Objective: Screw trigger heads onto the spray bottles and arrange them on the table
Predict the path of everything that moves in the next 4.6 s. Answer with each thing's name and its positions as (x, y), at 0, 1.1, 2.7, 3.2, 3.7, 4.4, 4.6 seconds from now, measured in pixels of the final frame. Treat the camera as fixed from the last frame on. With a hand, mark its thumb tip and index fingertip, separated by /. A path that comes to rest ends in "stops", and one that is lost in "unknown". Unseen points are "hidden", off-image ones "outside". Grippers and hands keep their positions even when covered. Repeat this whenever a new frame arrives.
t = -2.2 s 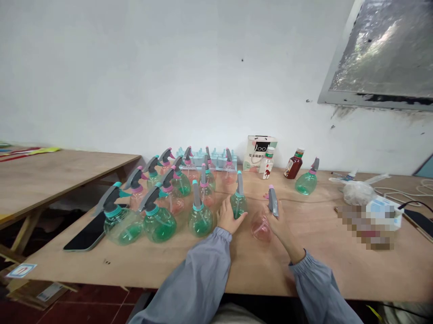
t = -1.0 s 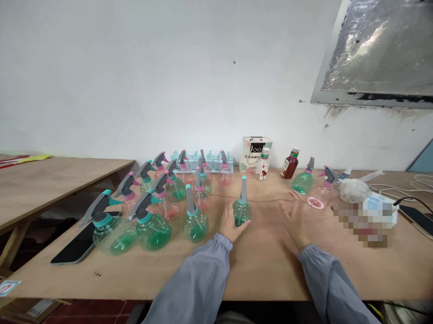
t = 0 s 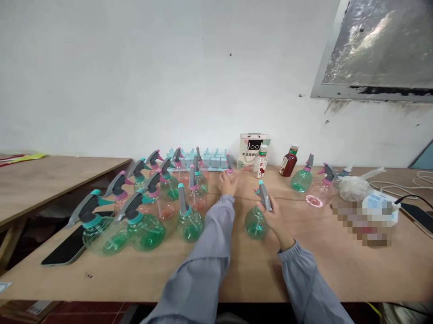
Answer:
green spray bottle: (258, 219) (258, 222) (351, 219) (342, 209) stops
pink spray bottle: (229, 175) (227, 208) (230, 209) (230, 210) (237, 216) (241, 224) (240, 229)
green spray bottle: (189, 221) (189, 221) (189, 221) (189, 221) (189, 221) (198, 217) (208, 220)
left hand: (236, 180)/(225, 171) (235, 215)/(225, 197) (237, 217)/(228, 199) (237, 218)/(229, 200) (246, 229)/(236, 201) (206, 221)/(189, 204) (215, 228)/(201, 207)
right hand: (256, 201)/(255, 191) (256, 207)/(255, 199) (357, 201)/(356, 198) (351, 192)/(360, 193) (246, 217)/(252, 193) (238, 209)/(241, 193) (237, 212)/(238, 198)

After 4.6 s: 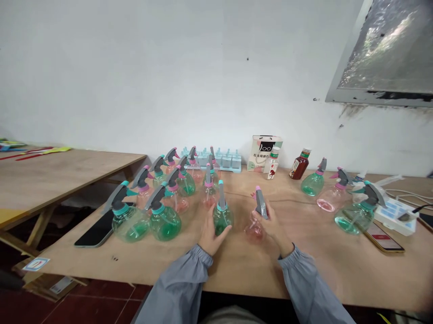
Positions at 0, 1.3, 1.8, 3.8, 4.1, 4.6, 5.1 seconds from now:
pink spray bottle: (256, 225) (257, 229) (258, 226) (388, 243) stops
green spray bottle: (222, 216) (223, 218) (223, 218) (224, 218) (224, 218) (242, 224) (247, 223)
left hand: (228, 224)/(215, 203) (229, 228)/(217, 205) (228, 228)/(217, 205) (229, 229)/(217, 206) (229, 229)/(218, 206) (246, 238)/(237, 212) (214, 190)/(197, 180)

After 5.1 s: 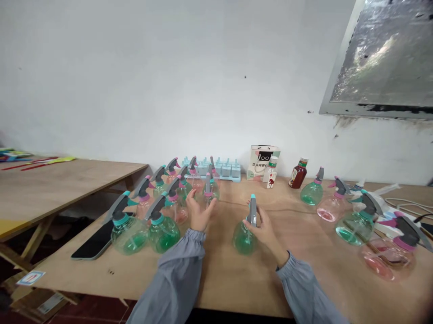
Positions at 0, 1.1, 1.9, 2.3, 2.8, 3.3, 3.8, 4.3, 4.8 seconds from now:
green spray bottle: (246, 232) (251, 230) (253, 232) (255, 231) (266, 228) (292, 193) (293, 188) stops
pink spray bottle: (208, 200) (219, 211) (219, 211) (219, 211) (219, 211) (218, 210) (222, 211) (242, 225) (245, 227)
left hand: (214, 198)/(197, 189) (223, 211)/(215, 201) (223, 211)/(215, 201) (223, 212)/(215, 201) (224, 211)/(215, 201) (223, 212)/(215, 201) (227, 214)/(221, 201) (235, 221)/(226, 201) unknown
right hand: (244, 217)/(248, 201) (252, 218)/(255, 208) (252, 218)/(256, 208) (254, 217)/(257, 207) (267, 219)/(274, 210) (294, 185)/(298, 189) (284, 183)/(286, 185) (238, 213)/(242, 198) (242, 217)/(242, 206)

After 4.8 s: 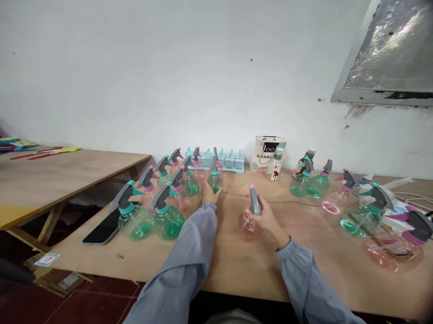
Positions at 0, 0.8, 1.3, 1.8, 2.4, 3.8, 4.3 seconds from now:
pink spray bottle: (250, 221) (252, 222) (253, 223) (297, 220) (314, 198) stops
green spray bottle: (217, 187) (221, 195) (222, 195) (221, 196) (222, 196) (256, 225) (255, 227)
pink spray bottle: (218, 164) (218, 164) (218, 164) (218, 164) (218, 164) (217, 166) (224, 203)
right hand: (246, 210)/(246, 200) (249, 208)/(254, 200) (249, 209)/(254, 203) (299, 208)/(299, 204) (322, 193)/(325, 193) (257, 212)/(254, 201) (252, 215)/(251, 205)

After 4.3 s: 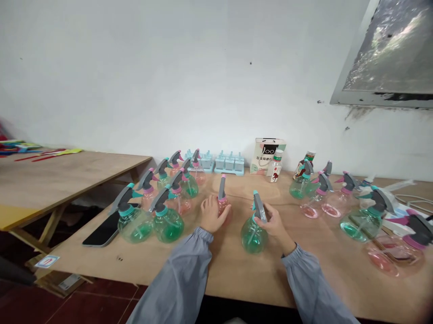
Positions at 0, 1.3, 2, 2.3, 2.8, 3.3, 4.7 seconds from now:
green spray bottle: (254, 230) (259, 231) (333, 235) (331, 224) stops
pink spray bottle: (223, 206) (223, 206) (223, 204) (222, 205) (245, 221) (247, 225) hidden
green spray bottle: (167, 221) (167, 221) (167, 221) (167, 221) (167, 221) (167, 221) (223, 213)
left hand: (227, 206)/(221, 201) (227, 206)/(221, 199) (227, 206)/(222, 199) (227, 207)/(221, 199) (245, 225)/(246, 208) (174, 211)/(141, 209) (229, 213)/(220, 206)
right hand: (251, 218)/(251, 209) (258, 217)/(258, 210) (339, 221)/(340, 219) (338, 212)/(346, 207) (249, 218)/(257, 196) (241, 214)/(247, 197) unknown

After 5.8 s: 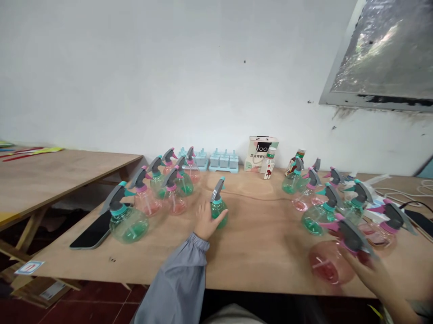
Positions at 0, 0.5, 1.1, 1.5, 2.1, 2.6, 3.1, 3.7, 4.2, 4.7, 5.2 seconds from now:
pink spray bottle: (335, 257) (338, 251) (344, 240) stops
green spray bottle: (218, 209) (218, 209) (223, 212) (228, 209) (240, 211) (239, 216) (240, 215) (244, 213) (273, 182) (273, 178) (273, 178)
pink spray bottle: (175, 199) (175, 199) (175, 199) (175, 199) (176, 195) (193, 201) (192, 200) (193, 202) (193, 200) (207, 205) (238, 216)
left hand: (226, 209)/(215, 197) (225, 209)/(215, 197) (231, 214)/(213, 197) (237, 225)/(220, 198) (187, 196)/(168, 187) (201, 202)/(187, 195) (201, 202)/(188, 195) (201, 202)/(187, 195) (201, 202)/(189, 195) (212, 207)/(207, 195) (224, 205)/(210, 188)

